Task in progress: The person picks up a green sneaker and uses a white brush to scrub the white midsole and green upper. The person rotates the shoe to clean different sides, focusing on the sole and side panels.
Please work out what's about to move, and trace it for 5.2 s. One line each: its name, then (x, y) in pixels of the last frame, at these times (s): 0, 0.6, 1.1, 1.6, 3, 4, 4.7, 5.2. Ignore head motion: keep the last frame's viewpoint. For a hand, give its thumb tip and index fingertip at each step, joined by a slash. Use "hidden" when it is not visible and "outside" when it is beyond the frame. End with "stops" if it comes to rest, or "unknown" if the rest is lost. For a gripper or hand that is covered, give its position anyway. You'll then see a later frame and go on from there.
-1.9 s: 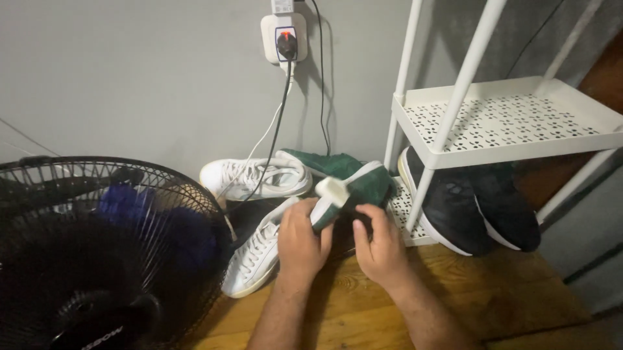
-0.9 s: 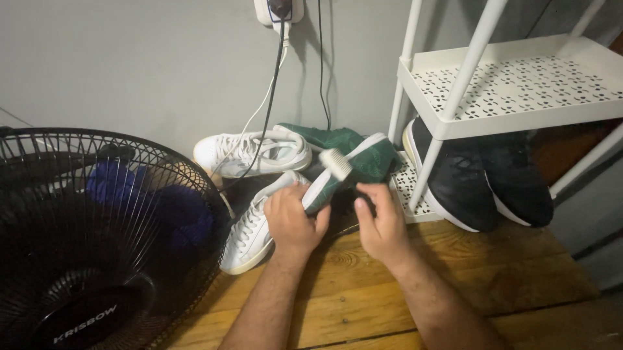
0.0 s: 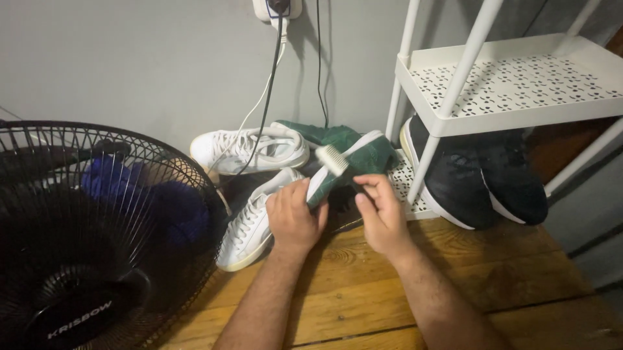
white shoe brush with black handle: (342, 170) (328, 188) (343, 171) (346, 169) (337, 177) (336, 181) (335, 179) (328, 194)
right hand: (359, 195)/(356, 178) (349, 208)/(345, 190) (363, 194)/(358, 176) (361, 192)/(359, 173) (354, 199)/(354, 178) (364, 196)/(352, 180) (351, 200)/(351, 185) (346, 211)/(343, 197)

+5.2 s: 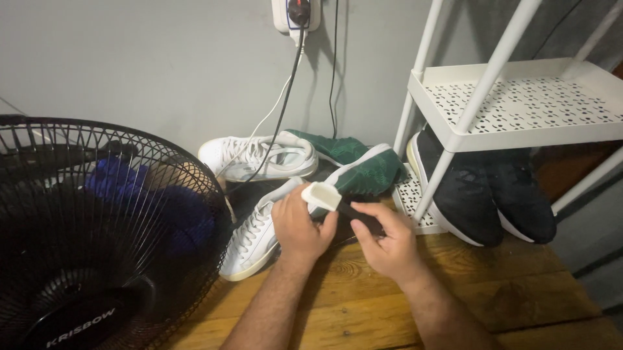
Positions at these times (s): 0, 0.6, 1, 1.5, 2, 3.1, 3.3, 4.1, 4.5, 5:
white shoe brush with black handle: (337, 204) (350, 185) (365, 174) (356, 181) (355, 182) (364, 176) (362, 177) (355, 183) (369, 175) (362, 178)
right hand: (355, 221)/(352, 207) (371, 202)/(366, 189) (377, 196)/(372, 187) (374, 200)/(367, 189) (370, 200)/(364, 189) (378, 199)/(370, 192) (379, 198)/(371, 191) (375, 202)/(366, 193) (380, 195)/(376, 191) (380, 196)/(372, 192)

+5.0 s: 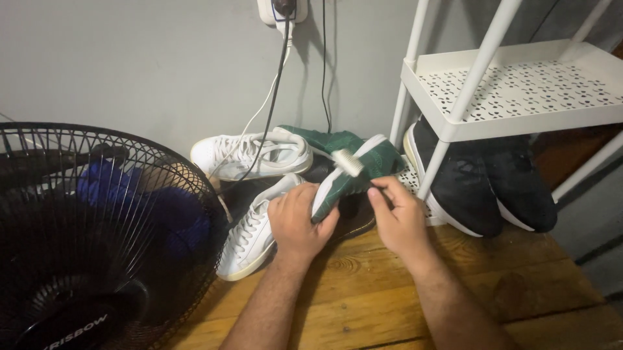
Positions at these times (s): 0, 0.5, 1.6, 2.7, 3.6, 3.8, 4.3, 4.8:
white shoe brush with black handle: (357, 172) (351, 176) (355, 172) (349, 180) (347, 182) (361, 170) stops
right hand: (376, 190)/(367, 186) (367, 197)/(363, 186) (369, 198)/(367, 189) (369, 199)/(360, 197) (364, 202)/(358, 197) (376, 192)/(366, 194) (375, 190)/(374, 184) (373, 189)/(379, 186)

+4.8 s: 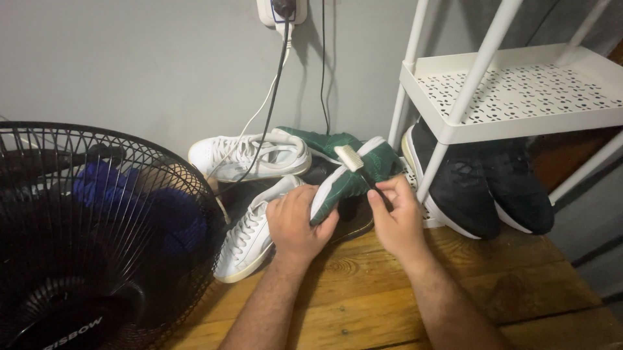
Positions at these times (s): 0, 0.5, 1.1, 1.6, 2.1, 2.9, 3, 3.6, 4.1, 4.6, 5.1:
white shoe brush with black handle: (358, 169) (367, 163) (367, 164) (358, 169) (357, 171) (362, 169) (353, 172) (352, 174) (359, 169) (356, 172) (331, 198)
right hand: (371, 191)/(377, 188) (379, 186)/(385, 180) (380, 184)/(385, 180) (373, 190)/(376, 185) (373, 192)/(376, 187) (374, 191)/(377, 188) (369, 197)/(371, 191) (372, 197)/(374, 191) (376, 194)/(377, 190) (377, 195)/(376, 191) (358, 218)/(357, 208)

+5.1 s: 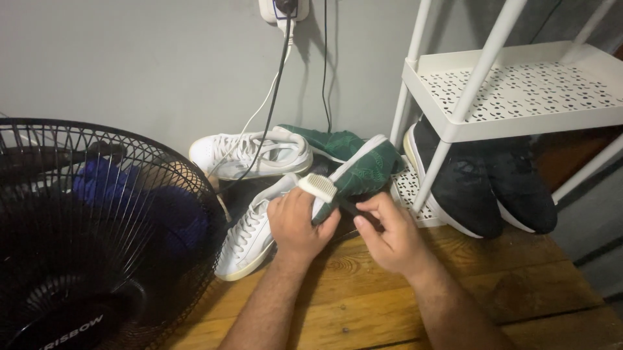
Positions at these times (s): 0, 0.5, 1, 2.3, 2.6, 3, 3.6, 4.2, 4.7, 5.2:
white shoe brush with black handle: (332, 196) (361, 171) (358, 170) (367, 165) (370, 164) (365, 170) (360, 175) (370, 164) (358, 174) (362, 173)
left hand: (340, 203)/(318, 194) (341, 202)/(319, 190) (341, 202)/(318, 190) (343, 203)/(321, 192) (352, 206)/(327, 187) (342, 222)/(332, 188) (346, 226)/(326, 198) (331, 218)/(314, 202) (331, 231)/(316, 213) (324, 217)/(321, 215)
right hand: (359, 217)/(358, 207) (379, 193)/(379, 188) (374, 194)/(375, 189) (384, 186)/(385, 184) (383, 187)/(387, 183) (376, 189)/(381, 186) (373, 199)/(378, 190) (382, 188)/(389, 182) (372, 196)/(377, 189) (375, 195)/(379, 189)

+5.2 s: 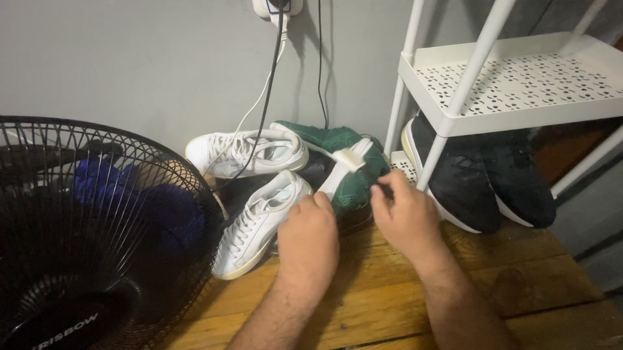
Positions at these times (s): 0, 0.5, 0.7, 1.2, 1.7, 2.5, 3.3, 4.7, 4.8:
white shoe brush with black handle: (360, 169) (364, 165) (368, 164) (376, 162) (363, 168) (366, 166) (379, 159) (372, 164) (369, 164)
left hand: (322, 214)/(319, 213) (331, 199)/(333, 182) (335, 204)/(344, 180) (331, 208)/(342, 183) (329, 213)/(341, 185) (329, 212)/(340, 185) (329, 211)/(340, 184) (330, 212)/(345, 193) (331, 216)/(348, 197)
right hand: (373, 191)/(377, 185) (376, 189)/(384, 182) (377, 188)/(385, 181) (388, 182)/(393, 179) (375, 192)/(381, 184) (376, 192)/(383, 182) (384, 184)/(392, 178) (382, 187)/(390, 180) (377, 191)/(383, 183)

